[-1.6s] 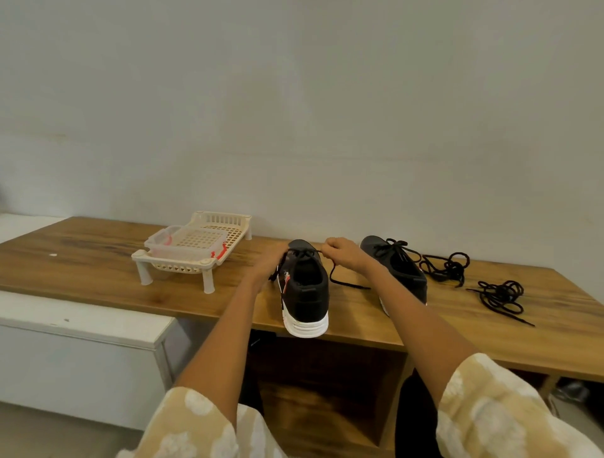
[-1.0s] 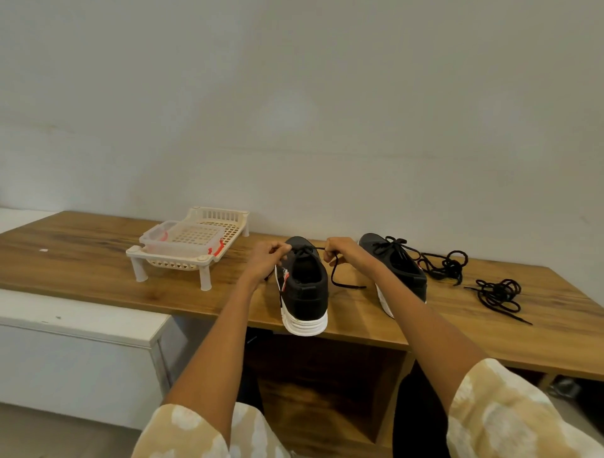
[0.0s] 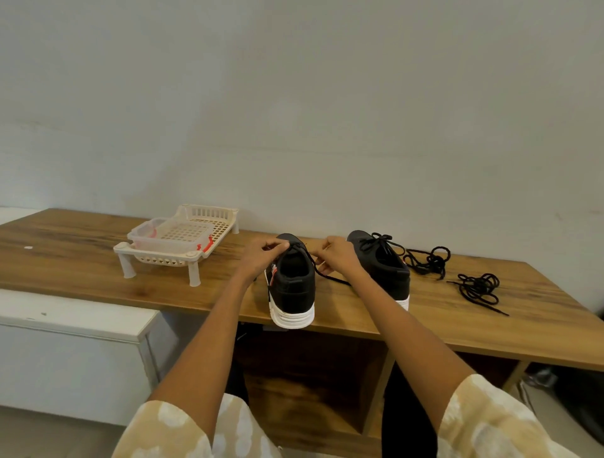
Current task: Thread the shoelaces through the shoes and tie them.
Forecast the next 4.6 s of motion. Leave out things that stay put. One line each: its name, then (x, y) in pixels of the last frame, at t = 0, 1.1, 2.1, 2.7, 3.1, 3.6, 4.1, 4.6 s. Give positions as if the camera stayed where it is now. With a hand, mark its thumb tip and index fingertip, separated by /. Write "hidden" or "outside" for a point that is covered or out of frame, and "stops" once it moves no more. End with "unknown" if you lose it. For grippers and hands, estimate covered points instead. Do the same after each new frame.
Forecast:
black shoelace: (299, 249) (293, 247) (290, 242) (285, 247) (291, 245) (291, 242) (288, 245) (284, 244)
left hand: (287, 243)/(290, 242) (275, 242)/(278, 250) (285, 244)/(288, 243) (254, 237)/(261, 234) (288, 243)/(293, 244) (285, 237)/(292, 245) (286, 239)/(273, 239) (278, 234)/(277, 221)
right hand: (310, 249)/(316, 255) (285, 234)/(283, 243) (292, 234)/(287, 246) (295, 237)/(286, 240) stops

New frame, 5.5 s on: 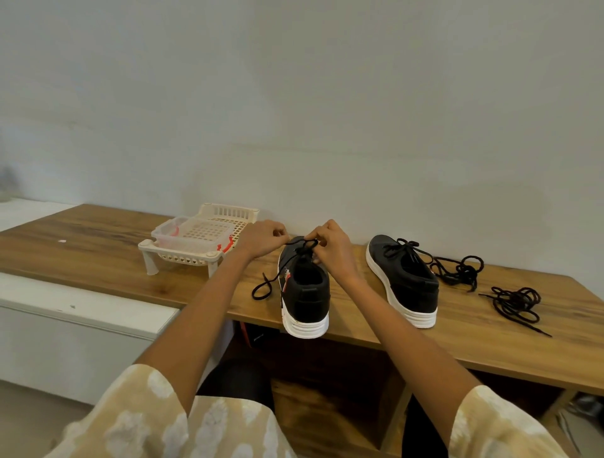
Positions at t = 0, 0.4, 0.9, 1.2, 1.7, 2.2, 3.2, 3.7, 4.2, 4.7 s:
black shoelace: (304, 247) (308, 248) (306, 250) (306, 249) (317, 245) stops
left hand: (289, 235)/(283, 244) (305, 247)/(300, 250) (303, 255)/(310, 250) (293, 252)/(309, 250) (311, 247)/(307, 252) (312, 242)/(305, 251) (313, 243)/(313, 249) (311, 241)/(312, 251) (308, 245)/(309, 242) (306, 244)/(313, 244)
right hand: (311, 244)/(308, 241) (316, 245)/(308, 236) (319, 247)/(314, 239) (325, 242)/(320, 233) (392, 209)/(383, 207) (314, 246)/(322, 258) (317, 247)/(320, 256) (314, 249)/(318, 245) (326, 228)/(317, 231) (321, 231)/(322, 232)

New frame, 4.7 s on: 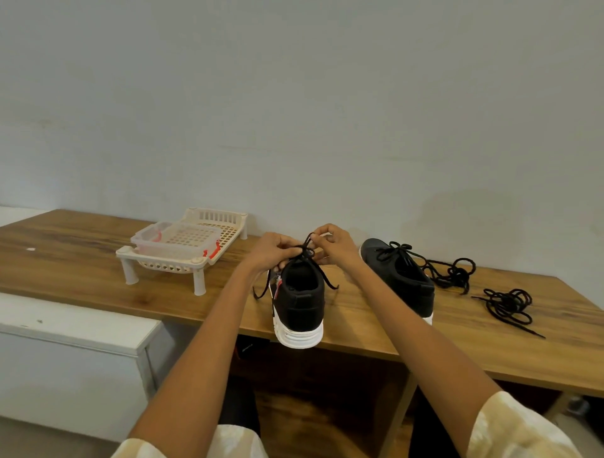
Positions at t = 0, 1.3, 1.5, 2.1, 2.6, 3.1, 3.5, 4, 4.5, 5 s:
right hand: (312, 235)/(314, 237) (317, 255)/(315, 265) (317, 266)/(329, 276) (321, 231)/(319, 233) (310, 257)/(309, 251) (310, 247)/(308, 245) (306, 249)/(308, 246) (304, 248)/(304, 253) (306, 249)/(303, 252) (313, 233)/(312, 236)

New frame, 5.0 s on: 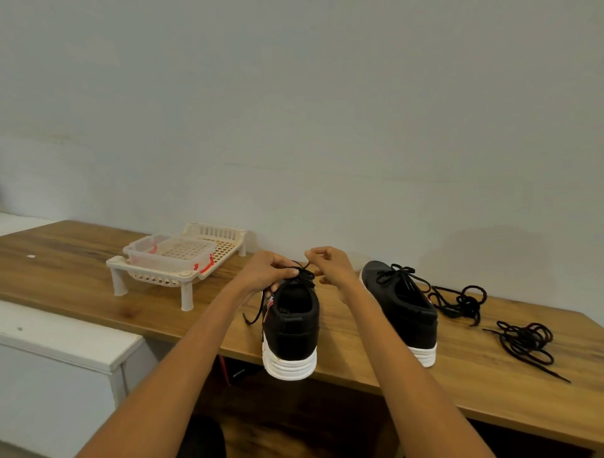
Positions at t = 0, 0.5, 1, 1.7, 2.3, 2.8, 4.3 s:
black shoelace: (301, 274) (294, 279) (289, 267) (299, 275) (296, 273) stops
left hand: (296, 270)/(301, 269) (296, 267)/(299, 267) (233, 219)/(246, 236) (293, 270)/(316, 261) (283, 277)/(273, 288) (260, 234)/(264, 246) (295, 262)/(296, 265)
right hand: (308, 250)/(308, 253) (291, 271)/(290, 259) (302, 274)/(298, 271) (301, 272)/(298, 271) (301, 272)/(299, 272) (302, 272)/(299, 272) (298, 266)/(299, 268)

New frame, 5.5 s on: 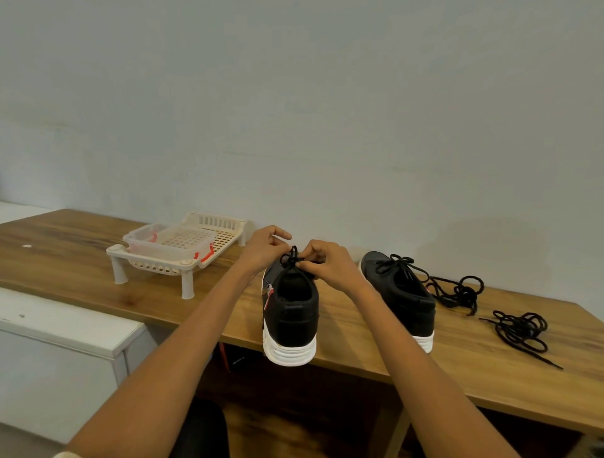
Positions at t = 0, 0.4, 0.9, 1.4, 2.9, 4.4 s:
left hand: (289, 245)/(290, 239) (289, 256)/(291, 257) (290, 259)/(290, 259) (282, 260)/(286, 267) (285, 255)/(282, 263) (284, 251)/(288, 259)
right hand: (297, 264)/(300, 262) (321, 237)/(319, 251) (306, 260)/(307, 268) (306, 262)/(308, 273) (302, 262)/(311, 270) (291, 253)/(292, 262)

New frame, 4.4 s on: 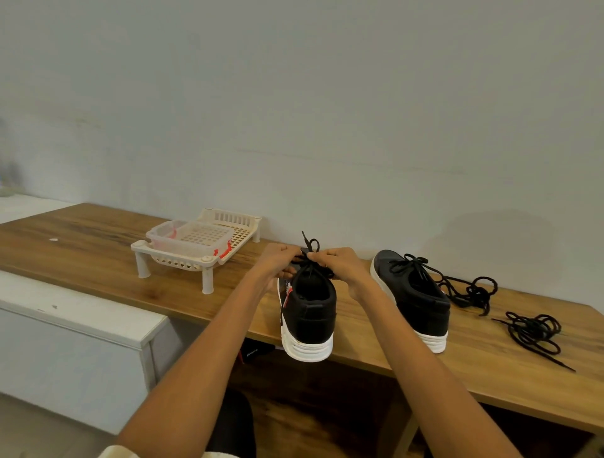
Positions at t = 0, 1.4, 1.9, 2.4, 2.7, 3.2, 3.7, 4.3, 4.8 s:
right hand: (308, 252)/(308, 260) (309, 257)/(314, 265) (328, 245)/(326, 261) (326, 263)/(321, 268) (317, 264)/(319, 271) (313, 259)/(319, 268) (323, 259)/(322, 268) (325, 258)/(325, 259) (315, 258)/(319, 264)

